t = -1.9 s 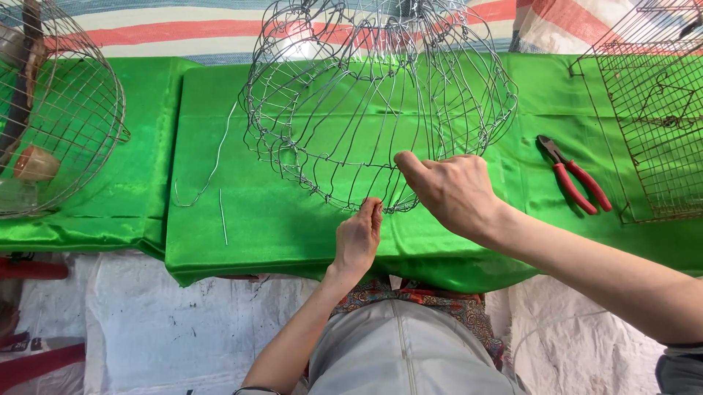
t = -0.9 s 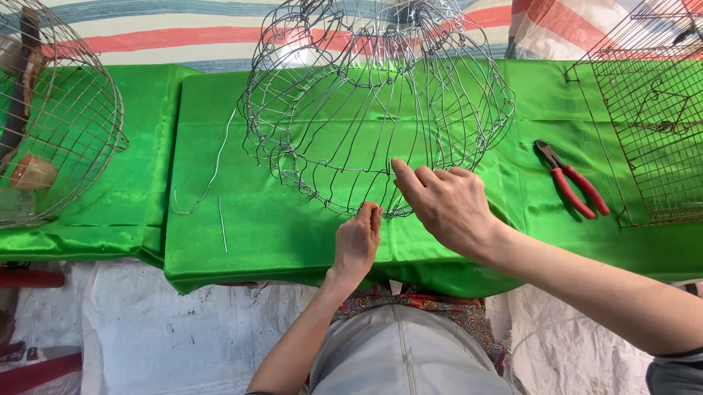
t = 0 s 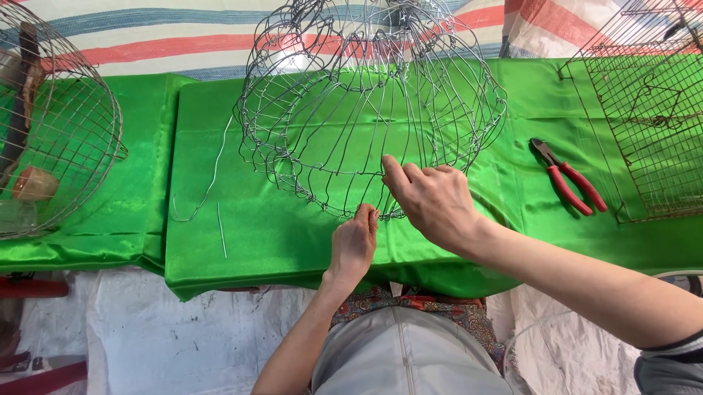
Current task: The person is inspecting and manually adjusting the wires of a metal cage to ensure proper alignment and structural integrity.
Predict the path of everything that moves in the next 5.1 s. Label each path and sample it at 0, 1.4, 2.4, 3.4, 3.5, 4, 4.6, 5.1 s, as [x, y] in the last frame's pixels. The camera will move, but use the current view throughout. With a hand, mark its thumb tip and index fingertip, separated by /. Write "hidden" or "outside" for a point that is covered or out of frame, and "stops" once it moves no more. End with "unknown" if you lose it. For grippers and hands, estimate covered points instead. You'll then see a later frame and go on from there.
left hand: [380, 213]/[375, 220] [379, 216]/[377, 216] [377, 222]/[375, 210] [372, 218]/[373, 213] [372, 219]/[372, 214] [364, 234]/[364, 223] [362, 222]/[374, 214] [363, 223]/[373, 214]
right hand: [393, 176]/[389, 168] [390, 169]/[407, 186] [391, 171]/[398, 186] [394, 180]/[401, 162] [391, 182]/[400, 171] [394, 185]/[393, 174] stops

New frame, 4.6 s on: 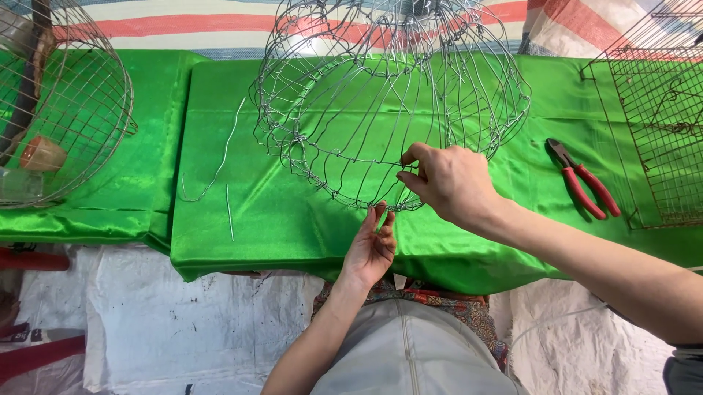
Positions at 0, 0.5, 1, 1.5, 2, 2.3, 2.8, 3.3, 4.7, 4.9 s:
right hand: [409, 176]/[409, 165] [409, 176]/[408, 165] [412, 165]/[409, 156] [409, 163]/[404, 152] [409, 166]/[412, 149] [408, 163]/[414, 169] [405, 165]/[407, 179] [406, 164]/[405, 181] [419, 180]/[426, 170] [412, 177]/[423, 173]

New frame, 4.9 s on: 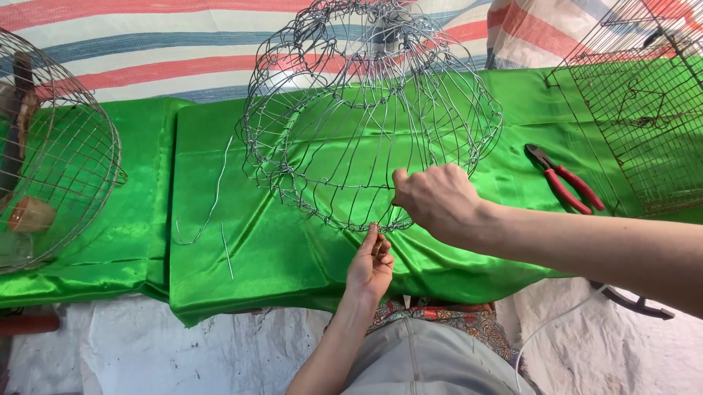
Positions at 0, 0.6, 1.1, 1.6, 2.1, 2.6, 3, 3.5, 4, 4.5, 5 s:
left hand: [373, 226]/[376, 231] [373, 226]/[376, 233] [374, 227]/[377, 231] [374, 228]/[376, 231] [374, 227]/[376, 231] [373, 228]/[376, 229] [373, 229]/[376, 229] [374, 229]/[377, 229] [372, 225]/[375, 229] [379, 248]/[377, 235] [392, 217]/[399, 196]
right hand: [406, 196]/[416, 191] [396, 203]/[409, 187] [392, 207]/[397, 174] [394, 202]/[396, 177] [394, 195]/[396, 179] [390, 202]/[404, 186] [391, 199]/[402, 186] [395, 209]/[403, 184] [390, 203]/[402, 189] [388, 198]/[396, 177] [395, 200]/[404, 186]

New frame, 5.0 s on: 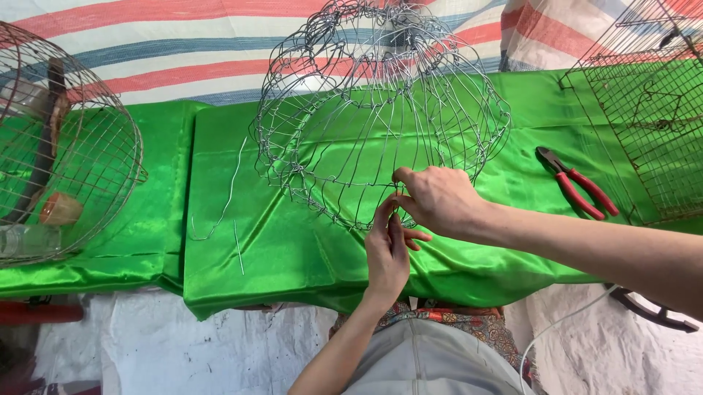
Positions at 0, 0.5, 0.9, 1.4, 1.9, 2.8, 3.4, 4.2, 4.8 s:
left hand: [393, 217]/[401, 197] [392, 203]/[405, 195] [396, 199]/[409, 195] [399, 198]/[410, 191] [399, 199]/[409, 191] [395, 201]/[407, 195] [395, 197]/[404, 193] [395, 214]/[402, 199] [397, 213]/[404, 199]
right hand: [397, 200]/[406, 187] [400, 201]/[406, 184] [406, 193]/[404, 182] [416, 199]/[406, 176] [417, 200]/[401, 170] [406, 199]/[408, 202] [407, 203]/[413, 187] [405, 200]/[407, 187] [402, 198]/[409, 197]

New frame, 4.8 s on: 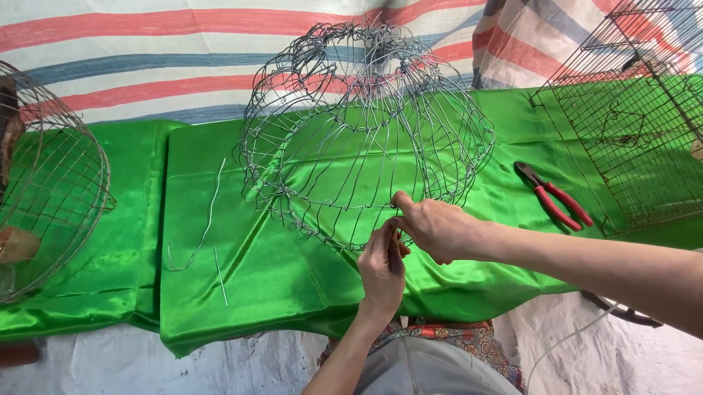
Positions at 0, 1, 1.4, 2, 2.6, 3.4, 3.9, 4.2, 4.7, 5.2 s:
left hand: [390, 236]/[397, 222] [389, 235]/[395, 220] [389, 233]/[396, 218] [390, 233]/[398, 219] [392, 236]/[398, 227] [355, 268]/[356, 260] [388, 254]/[382, 245] stops

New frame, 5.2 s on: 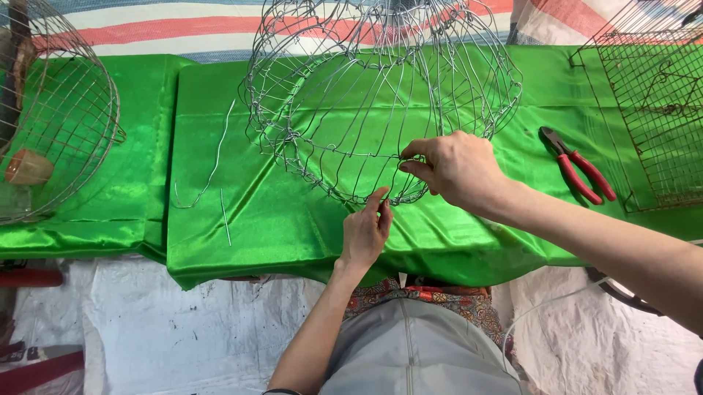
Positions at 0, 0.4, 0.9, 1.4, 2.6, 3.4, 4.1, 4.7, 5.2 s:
left hand: [387, 204]/[389, 195] [384, 210]/[387, 200] [380, 215]/[381, 200] [371, 211]/[371, 204] [381, 200]/[389, 192] [378, 204]/[382, 200] [372, 203]/[380, 200] [373, 200]/[381, 199] [373, 198]/[379, 205]
right hand: [409, 166]/[407, 162] [411, 180]/[422, 166] [417, 210]/[421, 199] [405, 226]/[401, 210] [406, 168]/[417, 166] [399, 169]/[390, 166] [389, 159]/[389, 169] [396, 168]/[394, 176] [408, 170]/[396, 182]

